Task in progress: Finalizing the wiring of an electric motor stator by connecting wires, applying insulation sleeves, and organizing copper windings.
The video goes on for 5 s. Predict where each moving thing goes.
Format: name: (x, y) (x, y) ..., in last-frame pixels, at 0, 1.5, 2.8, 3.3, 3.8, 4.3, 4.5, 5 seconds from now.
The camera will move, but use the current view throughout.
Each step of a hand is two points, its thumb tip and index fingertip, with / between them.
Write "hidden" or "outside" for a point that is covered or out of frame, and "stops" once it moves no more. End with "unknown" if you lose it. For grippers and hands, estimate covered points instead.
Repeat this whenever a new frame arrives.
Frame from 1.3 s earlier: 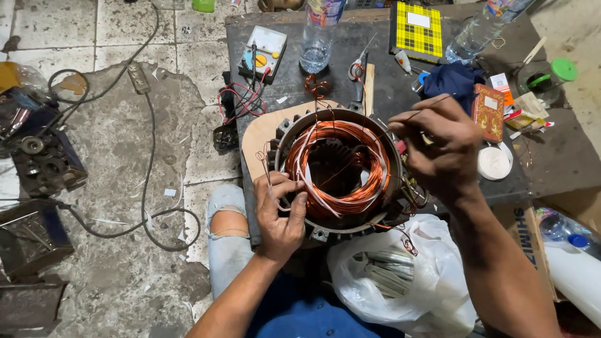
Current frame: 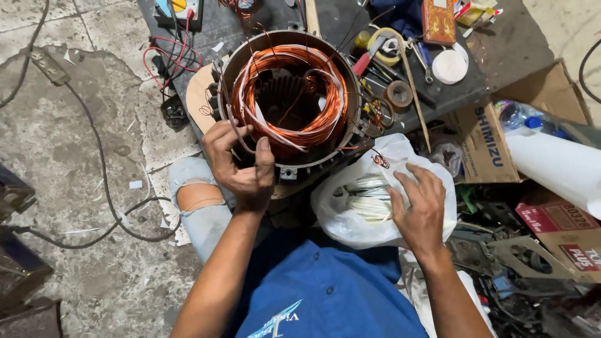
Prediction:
white plastic bag: (385, 195) (388, 176) (390, 182) (384, 184) (385, 180) (385, 181) (386, 179) (395, 161)
bundle of pink insulation sleeves: hidden hidden (351, 202) (351, 207) hidden hidden hidden (369, 168)
pink-sleeved lead wires: (230, 117) (205, 134) stops
bundle of cream insulation sleeves: (370, 198) (376, 174) (386, 142) stops
left hand: (267, 136)/(248, 128) (353, 221)/(359, 218) (330, 226)/(329, 232) (340, 222)/(343, 226) (336, 218)/(332, 231) (332, 211)/(329, 222) (333, 216)/(333, 223) (341, 200)/(343, 202)
right hand: (388, 187)/(393, 172) (386, 201)/(387, 199) (377, 214)/(366, 213) (367, 220)/(369, 218) (350, 211)/(351, 214) (340, 229)/(347, 219) (341, 224)/(349, 217) (370, 188)/(374, 187)

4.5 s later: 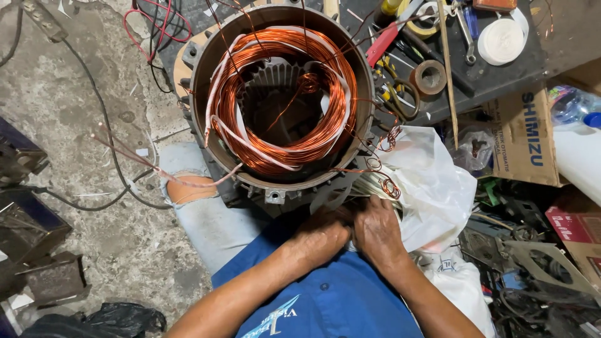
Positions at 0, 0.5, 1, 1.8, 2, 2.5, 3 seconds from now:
white plastic bag: (408, 188) (422, 175) (422, 177) (418, 184) (419, 189) (418, 191) (421, 181)
bundle of pink insulation sleeves: hidden (389, 175) (405, 178) (432, 182) (455, 187) (428, 196) (404, 199)
left hand: (342, 223)/(341, 229) (352, 210)/(355, 212) (345, 208)/(350, 207) (359, 234)/(354, 233) (344, 231)/(345, 231) (371, 210)/(367, 210) (383, 205)/(387, 201)
right hand: (352, 228)/(361, 221) (387, 200)/(392, 197) (399, 200)/(397, 200) (422, 199)/(422, 197) (435, 203)/(433, 202) (416, 213)/(427, 219) (413, 210)/(414, 213)

